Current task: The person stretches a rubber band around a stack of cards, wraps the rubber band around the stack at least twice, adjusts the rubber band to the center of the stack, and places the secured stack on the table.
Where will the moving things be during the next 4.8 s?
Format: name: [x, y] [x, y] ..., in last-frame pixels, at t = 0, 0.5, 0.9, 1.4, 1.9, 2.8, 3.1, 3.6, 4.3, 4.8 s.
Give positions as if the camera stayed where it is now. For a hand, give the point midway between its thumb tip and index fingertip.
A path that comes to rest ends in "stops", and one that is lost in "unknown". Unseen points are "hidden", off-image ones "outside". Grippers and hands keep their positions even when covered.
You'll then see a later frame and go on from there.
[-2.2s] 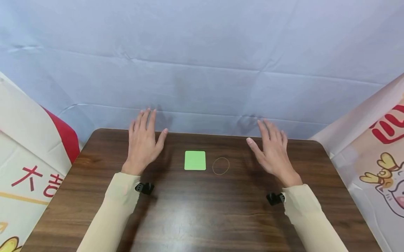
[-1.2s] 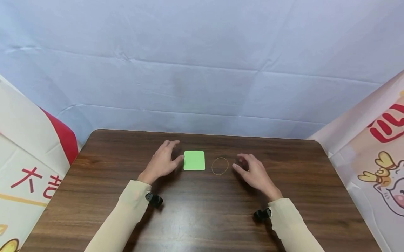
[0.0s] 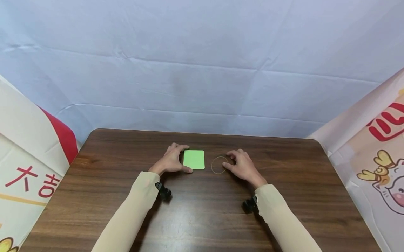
stack of green cards: [194, 160] [194, 159] [194, 160] [194, 160] [194, 159] [194, 155] [194, 157] [194, 159] [194, 154] [194, 149]
tan rubber band: [220, 165] [219, 165] [220, 165] [220, 165] [219, 165] [220, 165] [220, 166] [220, 167] [225, 159] [235, 149]
left hand: [196, 158] [195, 159] [196, 159] [195, 160] [195, 159] [194, 152] [194, 155] [194, 158] [195, 155] [195, 150]
right hand: [230, 159] [227, 160] [227, 159] [227, 158] [227, 158] [230, 157] [228, 161] [228, 163] [232, 154] [238, 144]

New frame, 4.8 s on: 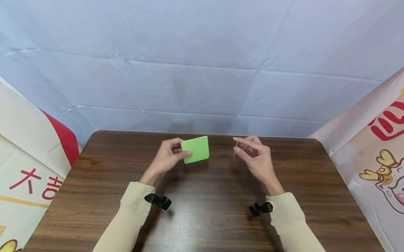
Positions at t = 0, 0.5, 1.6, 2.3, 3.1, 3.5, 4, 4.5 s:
stack of green cards: [195, 150] [196, 146] [202, 152] [202, 153] [207, 155] [207, 151] [194, 136] [190, 134]
tan rubber band: [235, 149] [235, 145] [220, 155] [220, 155] [217, 155] [215, 157] [207, 155] [206, 151]
left hand: [195, 151] [196, 147] [202, 150] [202, 151] [206, 153] [205, 148] [193, 136] [189, 134]
right hand: [239, 145] [237, 143] [221, 155] [219, 155] [217, 156] [216, 160] [215, 186] [215, 177]

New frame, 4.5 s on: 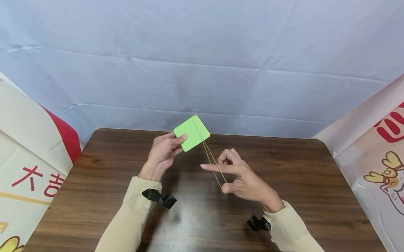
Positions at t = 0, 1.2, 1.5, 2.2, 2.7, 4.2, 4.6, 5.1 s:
stack of green cards: [192, 134] [191, 129] [191, 128] [190, 129] [194, 148] [203, 158] stops
tan rubber band: [208, 151] [206, 142] [204, 139] [204, 140] [207, 158] [214, 160] stops
left hand: [191, 133] [190, 129] [190, 128] [188, 129] [194, 144] [205, 156] stops
right hand: [217, 178] [215, 154] [216, 151] [223, 149] [220, 159] [216, 162] [216, 162] [220, 157]

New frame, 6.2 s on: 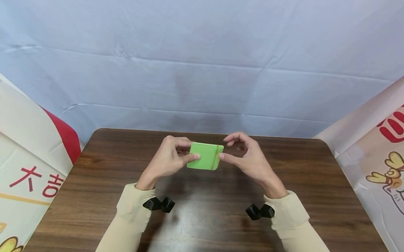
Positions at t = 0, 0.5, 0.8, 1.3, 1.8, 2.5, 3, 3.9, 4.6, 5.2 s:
stack of green cards: [205, 156] [204, 155] [205, 155] [207, 154] [211, 154] [214, 159] [215, 158] [217, 158] stops
tan rubber band: [215, 157] [214, 155] [215, 155] [218, 154] [222, 154] stops
left hand: [205, 154] [203, 154] [204, 153] [206, 149] [207, 154] [211, 161] [211, 160] [213, 160] stops
right hand: [226, 148] [223, 151] [220, 157] [223, 156] [226, 157] [221, 161] [227, 160] [227, 160] [224, 159] [224, 159]

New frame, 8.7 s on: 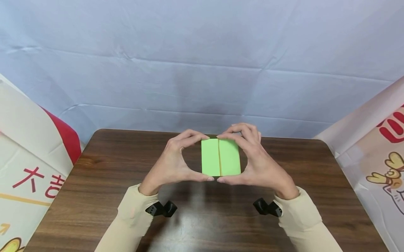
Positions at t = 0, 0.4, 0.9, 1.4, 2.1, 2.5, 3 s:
stack of green cards: [221, 157] [221, 157] [221, 158] [222, 157] [215, 160] [211, 161] [207, 160]
tan rubber band: [220, 157] [220, 157] [221, 158] [221, 158] [216, 160] [211, 161] [207, 160]
left hand: [216, 160] [216, 160] [216, 160] [216, 160] [212, 161] [206, 162] [204, 161]

